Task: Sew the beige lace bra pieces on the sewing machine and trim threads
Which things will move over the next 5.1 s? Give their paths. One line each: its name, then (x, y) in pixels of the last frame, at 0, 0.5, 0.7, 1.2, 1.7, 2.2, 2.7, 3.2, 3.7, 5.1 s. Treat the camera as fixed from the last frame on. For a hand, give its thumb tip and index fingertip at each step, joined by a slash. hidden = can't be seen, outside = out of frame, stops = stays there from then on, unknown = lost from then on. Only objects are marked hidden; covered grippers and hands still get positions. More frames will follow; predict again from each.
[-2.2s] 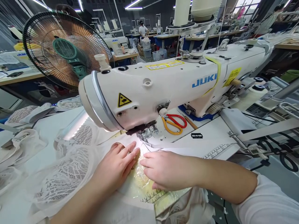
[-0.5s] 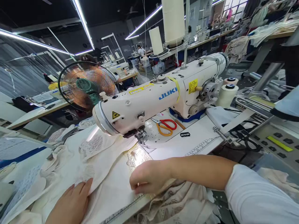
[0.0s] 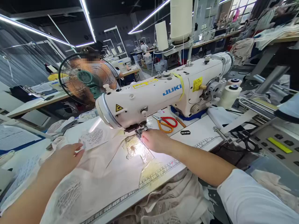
beige lace bra piece: (91, 171) (96, 163) (99, 167) (91, 165) (91, 162) (93, 159) (93, 157) stops
right hand: (143, 140)/(143, 142) (135, 182)/(134, 167) (135, 173)/(138, 157) (133, 170)/(135, 156) (138, 168)/(141, 163) (140, 172)/(143, 166) (139, 170)/(143, 164) (140, 172)/(143, 166) (139, 169)/(141, 164) (142, 163)/(145, 158)

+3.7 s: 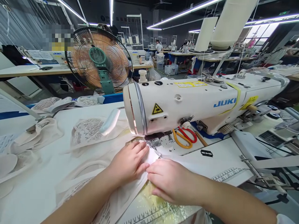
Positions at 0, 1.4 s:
left hand: (147, 163)/(149, 148) (147, 166)/(150, 157)
right hand: (152, 193)/(153, 184) (155, 183)/(157, 175)

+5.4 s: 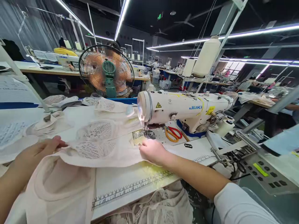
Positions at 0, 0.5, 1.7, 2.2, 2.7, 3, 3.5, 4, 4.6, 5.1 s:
beige lace bra piece: (79, 159) (90, 163) (95, 154) (95, 153) (97, 153) (98, 153) (98, 151) (96, 152) (94, 158) (99, 156)
right hand: (143, 152)/(142, 153) (148, 158)/(146, 155) (153, 161)/(150, 161) (152, 159)/(147, 157) (153, 159)/(150, 159) (153, 160)/(151, 160) (154, 160)/(152, 161) (154, 160)/(152, 161) (139, 185)/(136, 179) unknown

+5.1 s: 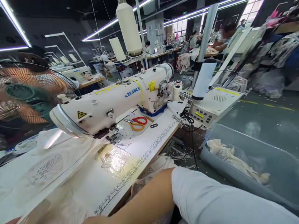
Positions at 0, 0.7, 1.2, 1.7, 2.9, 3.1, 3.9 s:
beige lace bra piece: (51, 209) (57, 200) (56, 196) (52, 196) (53, 186) stops

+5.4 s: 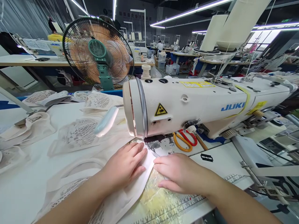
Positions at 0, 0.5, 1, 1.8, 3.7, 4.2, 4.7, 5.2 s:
beige lace bra piece: (83, 161) (83, 161) (82, 161) (79, 158) (89, 120) stops
beige lace bra piece: hidden hidden hidden hidden hidden outside (65, 190) (58, 189)
left hand: (144, 166)/(146, 152) (143, 163)/(145, 153) (143, 168)/(150, 164) (127, 168)/(127, 174) unknown

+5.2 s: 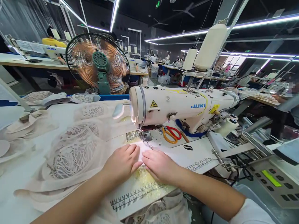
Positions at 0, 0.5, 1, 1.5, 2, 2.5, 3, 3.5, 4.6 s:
beige lace bra piece: (72, 165) (75, 161) (77, 158) (82, 156) (84, 155) (82, 163) (79, 170) (84, 185) (90, 159)
left hand: (139, 161)/(139, 151) (142, 149)/(139, 145) (138, 148)/(138, 148) (137, 159)/(142, 154) (135, 150)/(137, 148) (128, 143)/(131, 140) (65, 180)/(79, 168) (67, 157)/(69, 166) (133, 140)/(134, 142)
right hand: (145, 168)/(141, 163) (150, 172)/(145, 165) (145, 174)/(143, 165) (146, 172)/(143, 166) (146, 170)/(144, 168) outside/(123, 197) (150, 200)/(142, 203) (160, 164)/(163, 169) (132, 165)/(133, 153)

